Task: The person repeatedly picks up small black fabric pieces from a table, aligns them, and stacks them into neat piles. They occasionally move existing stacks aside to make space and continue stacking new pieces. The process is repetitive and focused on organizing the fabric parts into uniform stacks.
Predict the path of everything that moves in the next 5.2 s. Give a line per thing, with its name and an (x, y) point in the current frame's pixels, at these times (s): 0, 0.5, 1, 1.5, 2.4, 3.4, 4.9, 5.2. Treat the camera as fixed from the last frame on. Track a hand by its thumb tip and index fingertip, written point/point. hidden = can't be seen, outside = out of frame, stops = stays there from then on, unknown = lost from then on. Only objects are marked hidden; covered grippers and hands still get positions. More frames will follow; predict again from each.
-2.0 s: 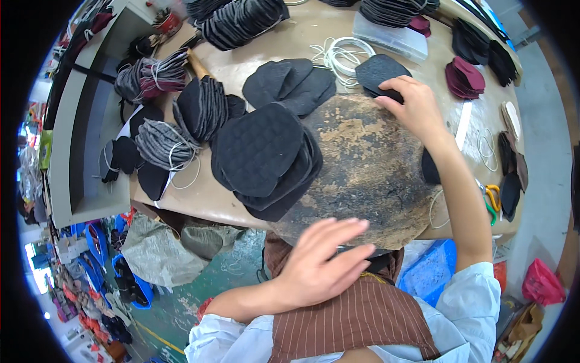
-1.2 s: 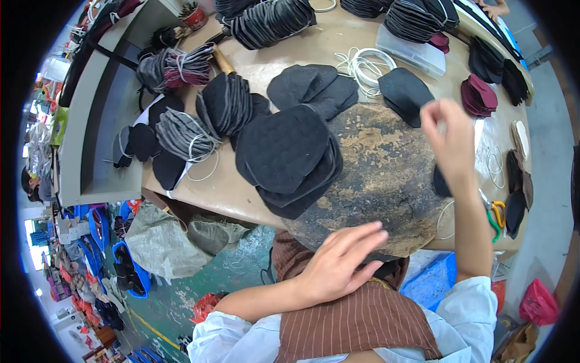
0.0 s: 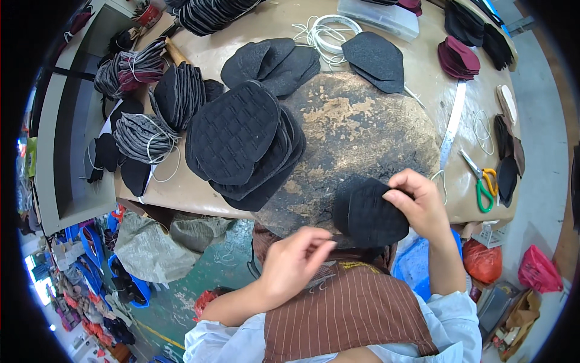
stack of black quilted fabric pieces: (243, 142) (243, 142) (243, 142) (243, 142) (243, 142) (245, 147) (309, 166) (299, 168)
left hand: (332, 247)/(328, 234) (312, 248)/(304, 226) (342, 261)/(343, 221) (343, 261)/(352, 212) (335, 270)/(339, 222) (255, 194)/(206, 152) (309, 219)/(263, 122) (312, 227)/(246, 124)
right hand: (384, 196)/(387, 193) (372, 193)/(377, 187) (370, 193)/(375, 187) (389, 201)/(396, 204) (393, 202)/(401, 198) (268, 126)/(267, 94) (327, 216)/(320, 117) (321, 208)/(276, 121)

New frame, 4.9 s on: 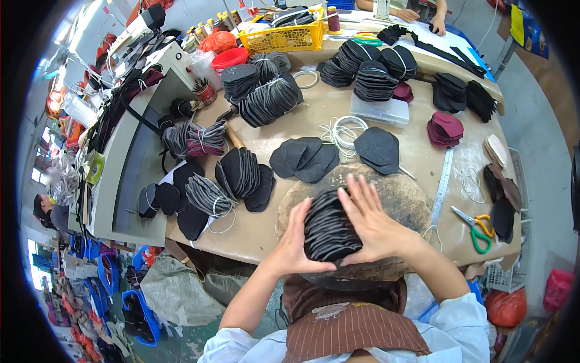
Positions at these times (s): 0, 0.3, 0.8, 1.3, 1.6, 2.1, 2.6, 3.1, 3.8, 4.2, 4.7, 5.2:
stack of black quilted fabric pieces: (331, 227) (325, 228) (336, 238) (335, 243) (329, 220) (344, 230) (365, 222) (350, 179) (338, 208) (350, 118) (322, 104) (322, 104)
white elastic loop: (432, 238) (432, 238) (432, 238) (432, 238) (435, 232) (420, 224) (396, 210) (368, 193) (337, 196) (331, 148) (322, 100) (322, 100)
left hand: (331, 268)/(302, 198) (333, 274)/(290, 198) (337, 278)/(307, 206) (331, 268)/(313, 214) (298, 232)/(322, 212) (315, 213)/(352, 213) (359, 219)/(345, 198) (348, 199)/(322, 171) (338, 224)/(314, 198) (343, 235)/(309, 197) (335, 240)/(330, 222) (333, 239)/(329, 223)
right hand: (344, 263)/(338, 195) (339, 258)/(311, 197) (351, 264)/(335, 206) (415, 235)/(418, 214) (435, 229)/(437, 228) (387, 209)/(381, 209) (385, 271)/(375, 180) (413, 232)/(394, 195) (367, 224)/(356, 200) (369, 112)/(351, 111) (379, 132)/(364, 105) outside

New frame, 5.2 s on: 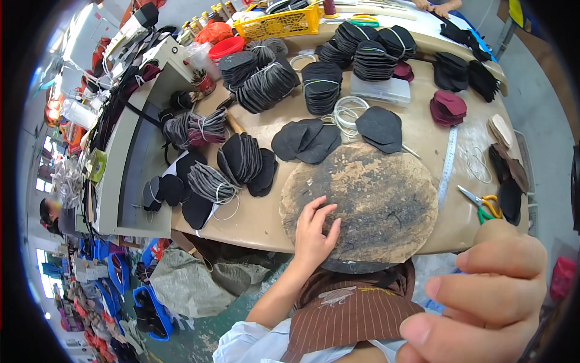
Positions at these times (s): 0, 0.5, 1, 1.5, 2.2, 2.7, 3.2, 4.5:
large tied bundle of black fabric pieces: (266, 87) (266, 87) (266, 87) (266, 87) (273, 85) (273, 77) (332, 157) (365, 217)
left hand: (338, 222)/(334, 206) (338, 222)/(335, 207) (338, 222)/(335, 209) (338, 221)/(334, 205) (273, 89)/(228, 80) (259, 89)/(247, 85) (299, 178)/(287, 150) (336, 235)/(335, 199)
right hand: outside (400, 349)/(423, 331) (411, 353)/(427, 344) (403, 327)/(432, 327) (441, 217)/(444, 204) (455, 243)/(453, 235) (448, 350)/(406, 346) (431, 359)/(384, 346)

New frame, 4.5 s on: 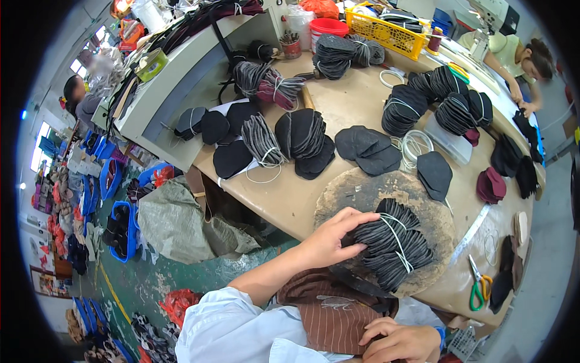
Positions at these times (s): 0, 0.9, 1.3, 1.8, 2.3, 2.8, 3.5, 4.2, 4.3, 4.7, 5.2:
large tied bundle of black fabric pieces: (391, 243) (395, 243) (394, 244) (394, 244) (394, 243) (394, 243) (393, 242) (393, 242) (391, 242) (391, 242) (400, 227)
left hand: (360, 248)/(377, 215) (359, 249)/(375, 216) (360, 249)/(376, 216) (360, 249)/(376, 216) (360, 248)/(375, 215) (359, 248)/(376, 215) (360, 249)/(376, 215) (359, 252)/(370, 213) (357, 252)/(368, 215) (357, 244)/(363, 214) (361, 246)/(362, 216)
right hand: outside outside outside outside outside outside/(366, 361) outside/(365, 359) outside outside/(381, 359) (409, 284)/(416, 267) (387, 269)/(426, 238)

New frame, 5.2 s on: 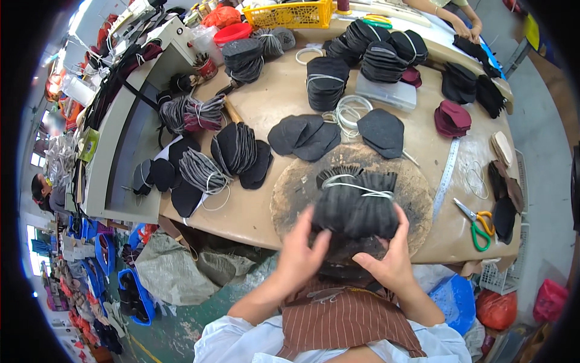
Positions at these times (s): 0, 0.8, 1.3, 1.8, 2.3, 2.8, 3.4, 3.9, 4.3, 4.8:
large tied bundle of black fabric pieces: (356, 204) (402, 117) (401, 16) (397, 20) stops
bundle of gray-edged black fabric pieces: (203, 172) (203, 172) (203, 172) (211, 167) (223, 161) (307, 208) (349, 235) (362, 243) (364, 235) (363, 242)
bundle of black fabric pieces: (234, 148) (234, 148) (234, 148) (234, 148) (247, 147) (327, 157) (458, 168) stops
flat black fabric piece: (256, 167) (256, 167) (256, 167) (256, 167) hidden hidden hidden (410, 185) hidden hidden
white elastic loop: (213, 181) (213, 181) (213, 181) (230, 178) (231, 161) (344, 227) (374, 248) (385, 247) (364, 233) (361, 234)
left hand: (328, 234)/(319, 204) (335, 240)/(339, 216) (218, 212)/(197, 197) (210, 186)/(194, 142) (217, 159)/(217, 138) (299, 233)/(284, 169) (334, 259)/(318, 209) (347, 258)/(334, 212) (354, 240)/(342, 212) (359, 251)/(348, 219)
right hand: (362, 249)/(394, 203) (443, 115)/(440, 115) (415, 25)/(429, 28) (270, 150)/(287, 146) (231, 153)/(257, 135) (340, 178)/(350, 136) (470, 162)/(483, 154) (432, 189)/(436, 174) (397, 243)/(401, 207) (390, 215)/(389, 222)

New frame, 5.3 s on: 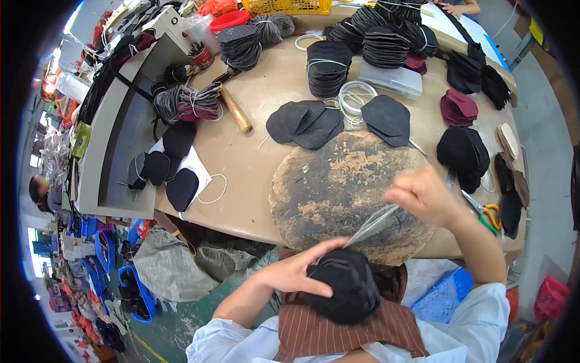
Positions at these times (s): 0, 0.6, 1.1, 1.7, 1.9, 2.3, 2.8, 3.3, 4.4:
bundle of gray-edged black fabric pieces: (343, 285) (347, 213) (392, 232) (430, 188) (428, 189) (430, 193) (433, 184) stops
white elastic loop: (372, 225) (329, 66) stops
loose dark gray fabric pieces: (293, 121) (293, 121) (293, 121) (297, 114) (298, 114) (285, 112) (348, 211) (347, 211) (349, 205)
left hand: (332, 291)/(341, 234) (332, 218)/(320, 188) (379, 259)/(347, 184) (304, 128)/(292, 109) (295, 121)/(294, 109) (280, 143)/(280, 126) (347, 243)/(355, 224) (330, 238)/(332, 205) (334, 234)/(354, 203)
right hand: (386, 187)/(410, 193) (375, 175)/(357, 177) (412, 248)/(416, 197) (438, 188)/(438, 171) (437, 189)/(440, 172) (436, 197)/(443, 173) (443, 185)/(450, 162) (452, 183)/(460, 162) (474, 180)/(461, 168)

